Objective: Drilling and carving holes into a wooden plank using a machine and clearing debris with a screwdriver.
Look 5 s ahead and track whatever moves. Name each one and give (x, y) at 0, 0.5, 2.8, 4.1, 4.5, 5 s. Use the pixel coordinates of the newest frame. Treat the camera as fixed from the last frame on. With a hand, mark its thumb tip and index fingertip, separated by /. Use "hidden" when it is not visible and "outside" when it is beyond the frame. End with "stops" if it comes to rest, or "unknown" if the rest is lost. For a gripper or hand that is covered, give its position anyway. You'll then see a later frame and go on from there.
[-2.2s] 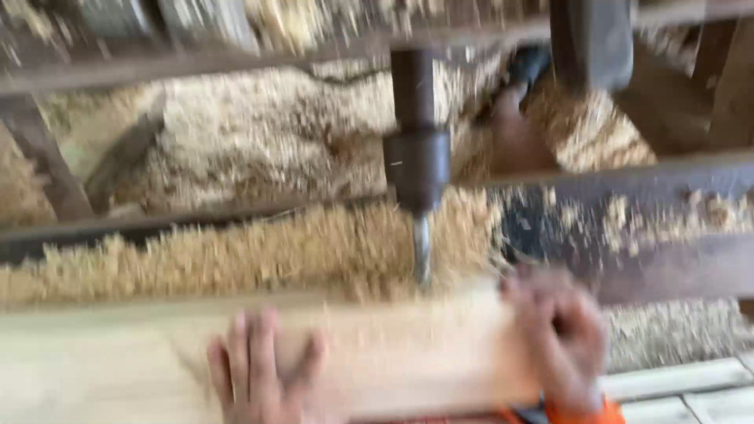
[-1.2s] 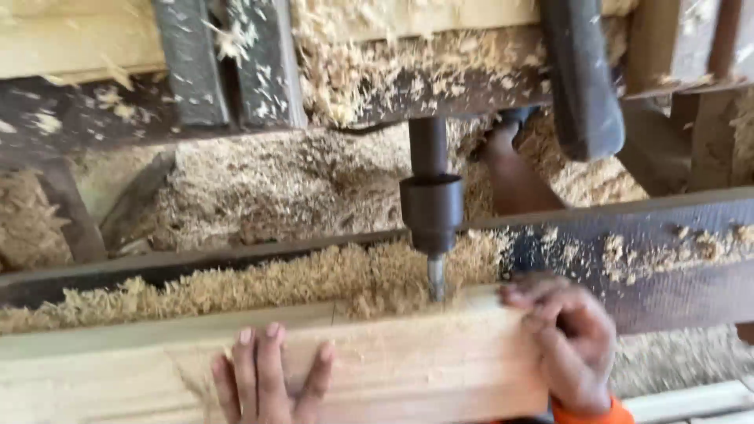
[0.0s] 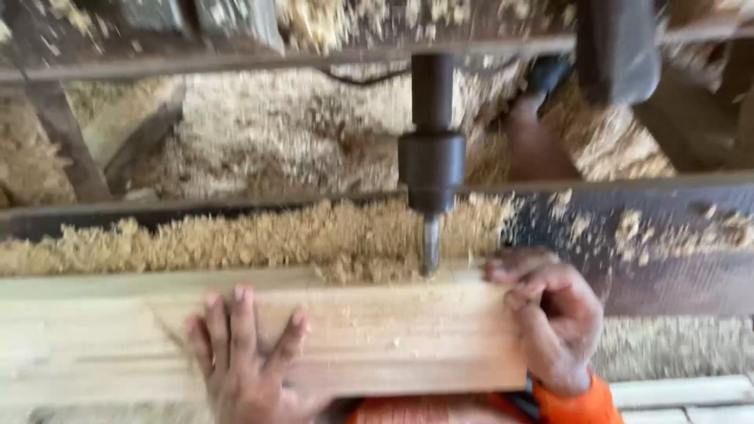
long pale wooden plank: (269, 337) (267, 303) (244, 348) (293, 340) (275, 298) (263, 310)
left hand: (353, 381)/(300, 310) (363, 353)/(324, 289) (341, 344)/(315, 275) (360, 350)/(366, 310) (371, 330)/(352, 266) (361, 340)/(347, 279)
right hand: (516, 289)/(521, 294) (538, 269)/(537, 274) (542, 219)/(549, 226) (588, 283)/(594, 284) (563, 250)/(560, 247) (570, 253)/(570, 260)

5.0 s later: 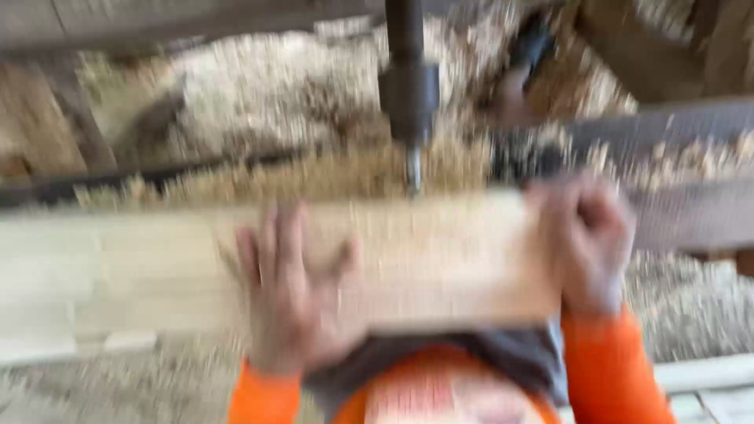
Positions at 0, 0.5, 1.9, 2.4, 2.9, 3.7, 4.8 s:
long pale wooden plank: (283, 269) (272, 330) (278, 289) (283, 302) (284, 306) (301, 315) (304, 300)
left hand: (369, 300)/(357, 240) (369, 324)/(353, 250) (350, 316)/(312, 270) (334, 302)/(332, 273) (331, 343)/(318, 288) (376, 328)/(353, 288) (375, 350)/(354, 288)
right hand: (558, 223)/(557, 228) (553, 192)/(552, 200) (519, 235)/(522, 237) (524, 232)/(524, 239) (516, 262)/(513, 263) (564, 271)/(565, 279) (576, 288)/(577, 287)

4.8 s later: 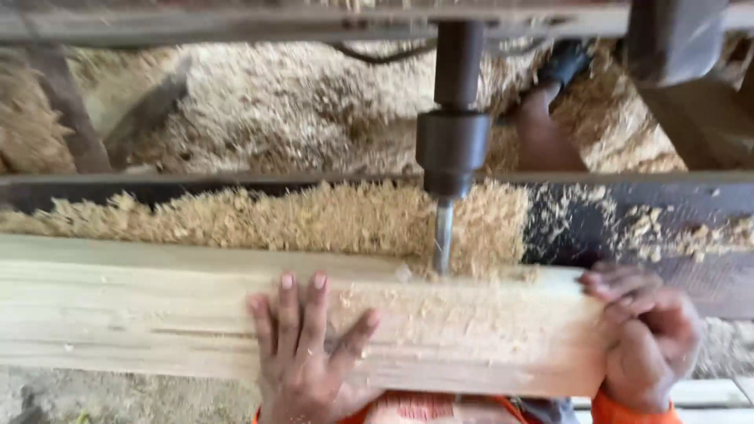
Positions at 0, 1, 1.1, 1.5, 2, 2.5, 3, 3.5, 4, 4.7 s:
long pale wooden plank: (312, 318) (332, 339) (338, 341) (329, 286) (317, 262) (310, 272) (293, 292) (289, 296) (271, 275) (273, 338)
left hand: (388, 382)/(372, 318) (383, 368)/(386, 336) (396, 410)/(386, 344) (424, 335)/(390, 253) (406, 314)/(374, 227) (390, 337)/(352, 249) (369, 340)/(323, 246) (363, 334)/(325, 250) (334, 314)/(294, 232) (343, 368)/(311, 303)
right hand: (616, 330)/(619, 332) (659, 336)/(669, 339) (658, 342)/(662, 356) (650, 257)/(653, 272) (642, 227)/(645, 239) (652, 249)/(646, 263) (618, 233)/(617, 234) (599, 233)/(602, 238) (587, 225)/(592, 229) (565, 294)/(572, 298)

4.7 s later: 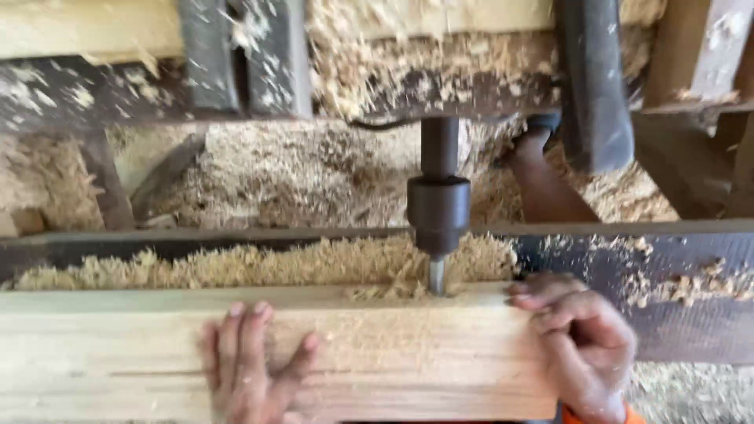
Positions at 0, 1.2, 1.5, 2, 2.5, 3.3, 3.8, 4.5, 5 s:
long pale wooden plank: (283, 353) (308, 338) (324, 343) (333, 331) (341, 309) (317, 327) (315, 292) (291, 336) (295, 371)
left hand: (346, 382)/(316, 320) (365, 383)/(346, 330) (400, 390)/(391, 339) (420, 402)/(370, 323) (431, 365)/(372, 278) (410, 389)/(359, 295) (398, 345)/(358, 254) (393, 394)/(355, 307) (392, 356)/(343, 278)
right hand: (546, 310)/(550, 313) (575, 336)/(580, 350) (609, 327)/(619, 321) (615, 321)/(626, 324) (631, 273)/(638, 274) (614, 290)/(615, 306) (617, 266)/(622, 282) (608, 313)/(602, 310) (614, 262)/(615, 271)

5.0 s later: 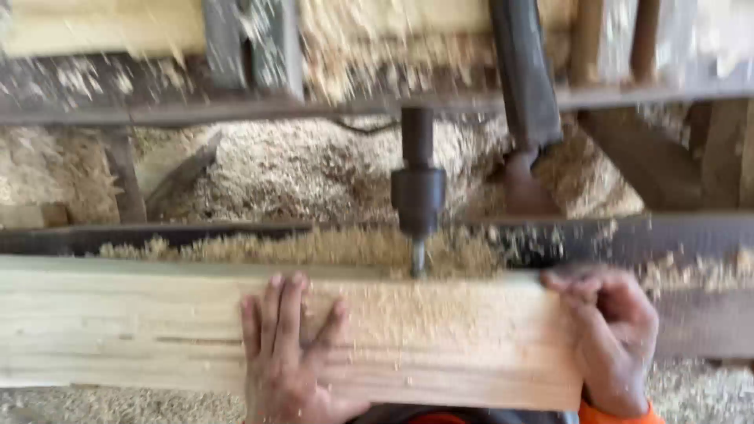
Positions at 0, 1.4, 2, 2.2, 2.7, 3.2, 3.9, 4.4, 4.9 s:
long pale wooden plank: (295, 332) (316, 276) (305, 330) (314, 283) (300, 284) (293, 256) (291, 320) (308, 327) (296, 313)
left hand: (383, 325)/(338, 242) (387, 323)/(356, 244) (372, 313)/(344, 239) (383, 336)/(351, 249) (366, 321)/(329, 247) (346, 307)/(312, 222) (341, 362)/(315, 295) (359, 379)/(345, 314) (359, 353)/(329, 289)
right hand: (581, 241)/(581, 248) (577, 250)/(575, 252) (567, 252)/(566, 262) (563, 240)/(561, 235) (564, 239)/(568, 239) (527, 214)/(529, 219) (530, 252)/(530, 260) (560, 297)/(556, 303) (549, 294)/(550, 302)

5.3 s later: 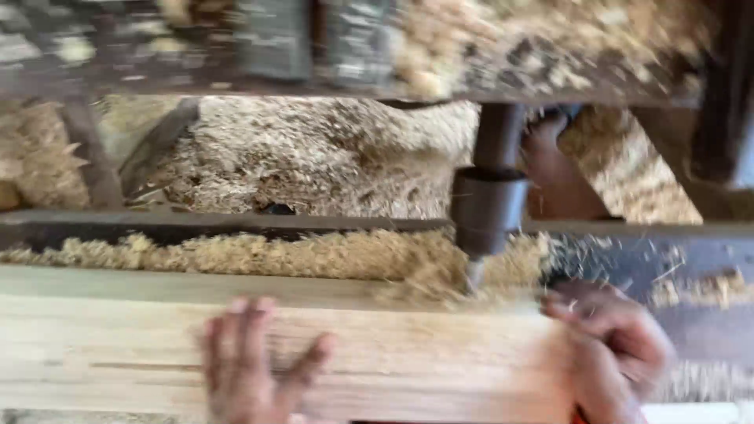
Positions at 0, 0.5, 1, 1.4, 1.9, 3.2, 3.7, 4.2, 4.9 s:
long pale wooden plank: (289, 347) (328, 345) (327, 344) (340, 320) (320, 357) outside outside outside outside
left hand: (351, 399)/(326, 329) (376, 361)/(382, 331) (406, 414)/(372, 340) (422, 400)/(395, 307) outside/(405, 354) outside outside outside outside
right hand: (579, 324)/(583, 330) (644, 332)/(654, 345) (620, 317)/(625, 330) (660, 296)/(670, 315) (645, 351)/(653, 371) outside unknown

